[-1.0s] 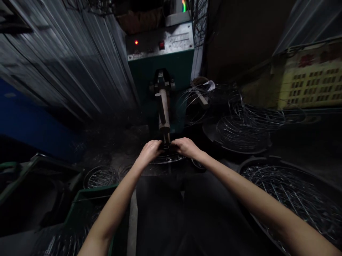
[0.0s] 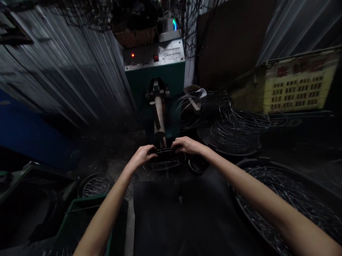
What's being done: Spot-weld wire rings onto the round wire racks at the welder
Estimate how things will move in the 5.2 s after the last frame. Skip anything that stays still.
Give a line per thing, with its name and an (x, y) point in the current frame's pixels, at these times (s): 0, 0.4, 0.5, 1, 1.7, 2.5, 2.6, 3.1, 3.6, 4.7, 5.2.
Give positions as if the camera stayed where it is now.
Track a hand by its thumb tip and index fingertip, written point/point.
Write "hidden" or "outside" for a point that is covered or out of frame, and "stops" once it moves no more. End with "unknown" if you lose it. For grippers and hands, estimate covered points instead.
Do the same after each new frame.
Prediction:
round wire rack: (164, 159) (166, 160) (165, 160) (166, 158) (166, 156) (167, 155) (167, 154) (169, 153) (169, 155) (165, 155) (165, 156)
left hand: (157, 155)/(158, 151) (158, 156)/(158, 152) (158, 155)/(158, 152) (159, 150)/(160, 150) (159, 147)/(160, 147) (159, 146)/(161, 146) (159, 145)/(160, 146) (159, 145)/(160, 145) (159, 145)/(160, 146) (147, 152)/(147, 154) (148, 152)/(148, 154)
right hand: (175, 152)/(172, 150) (175, 152)/(173, 151) (176, 152)/(174, 151) (175, 149)/(174, 149) (175, 147)/(175, 147) (177, 142)/(175, 142) (180, 139)/(177, 138) (189, 140)/(184, 140) (185, 146)/(182, 147) (173, 144)/(171, 140) (173, 144)/(172, 140)

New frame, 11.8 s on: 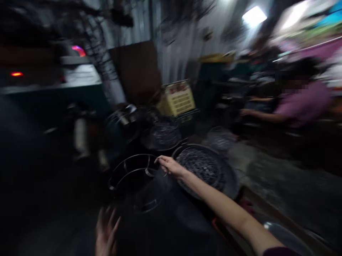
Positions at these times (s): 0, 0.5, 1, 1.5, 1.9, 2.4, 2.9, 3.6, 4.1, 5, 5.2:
round wire rack: (137, 181) (125, 209) (128, 215) (100, 206) (100, 209) (105, 206) (103, 208) (97, 206) (94, 205) (87, 204) (88, 205)
left hand: (123, 207)/(122, 198) (107, 238)/(94, 222) (114, 241)/(101, 226) (81, 239)/(90, 212) (94, 209)/(100, 198) (93, 200)/(106, 186) (88, 200)/(104, 186) (79, 199)/(98, 184) (82, 197)/(98, 183) (80, 200)/(84, 187) (80, 201)/(84, 187)
right hand: (158, 157)/(155, 162) (144, 180)/(139, 177) (146, 203)/(141, 183) (130, 194)/(126, 185) (131, 196)/(124, 197) (132, 159)/(129, 156) (107, 166)/(108, 166) (101, 165)/(104, 164) (115, 162)/(114, 159) (103, 163)/(105, 165) (101, 164)/(105, 165)

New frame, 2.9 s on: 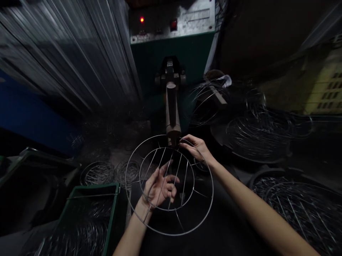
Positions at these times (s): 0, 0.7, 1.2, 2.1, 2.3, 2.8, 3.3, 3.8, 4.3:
round wire rack: (168, 182) (165, 177) (163, 175) (157, 169) (158, 170) (159, 172) (159, 171) (155, 168) (156, 166)
left hand: (159, 167)/(172, 160) (154, 162)/(168, 156) (158, 164)/(169, 156) (155, 163)/(158, 151) (156, 165)/(158, 152) (158, 160)/(161, 163) (157, 161)/(159, 166) (161, 162)/(161, 165) (161, 160)/(161, 163)
right hand: (181, 144)/(180, 142) (177, 140)/(178, 140) (193, 145)/(189, 140) (180, 139)/(180, 141) (177, 138)/(178, 140) (194, 159)/(191, 153) (181, 141)/(184, 142) (188, 149)/(185, 140) (179, 142)/(179, 141)

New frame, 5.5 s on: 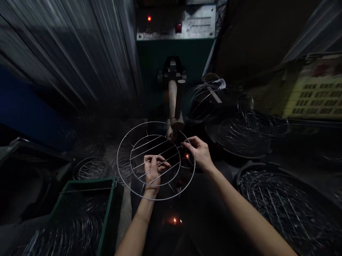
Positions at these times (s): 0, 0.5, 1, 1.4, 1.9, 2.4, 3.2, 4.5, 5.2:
round wire rack: (156, 160) (155, 155) (155, 155) (157, 156) (156, 158) (156, 155) (157, 156) (153, 151) (154, 153)
left hand: (155, 157)/(154, 158) (154, 151)/(154, 153) (164, 159)/(155, 150) (157, 149)/(166, 145) (158, 151)/(158, 143) (158, 148)/(157, 141) (162, 146)/(165, 141) (155, 139)/(158, 134) (154, 139)/(156, 143)
right hand: (184, 143)/(186, 144) (180, 135)/(181, 136) (187, 140)/(186, 135) (188, 157)/(189, 155) (180, 137)/(179, 136) (179, 133)/(178, 133) (193, 156)/(191, 148) (180, 133)/(178, 133) (187, 143)/(185, 143)

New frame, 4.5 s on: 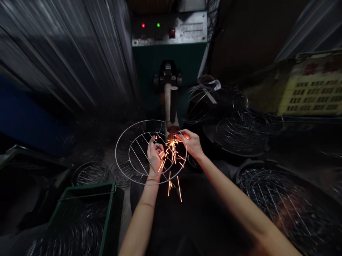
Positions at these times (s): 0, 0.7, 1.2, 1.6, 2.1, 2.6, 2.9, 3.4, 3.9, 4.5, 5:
round wire rack: (151, 153) (152, 155) (151, 149) (152, 150) (152, 150) (154, 173) (173, 194) (179, 198) (180, 201) (181, 204) (186, 206)
thin wire ring: hidden hidden hidden hidden hidden hidden hidden hidden hidden (199, 107) (219, 135)
left hand: (153, 141)/(155, 136) (152, 141)/(154, 144) (149, 136)/(151, 140) (150, 138)/(152, 141) (151, 138)/(152, 142) (154, 156)/(156, 159) (171, 176)/(172, 180) (183, 204)/(180, 202) unknown
right hand: (177, 134)/(176, 134) (184, 144)/(183, 143) (179, 136)/(178, 136) (179, 135)/(177, 134) (202, 149)/(201, 144) (194, 194)/(181, 187) (222, 204)/(205, 198) (207, 180)/(200, 176) (199, 99)/(197, 100) (217, 104)/(211, 104) (224, 149)/(219, 149)

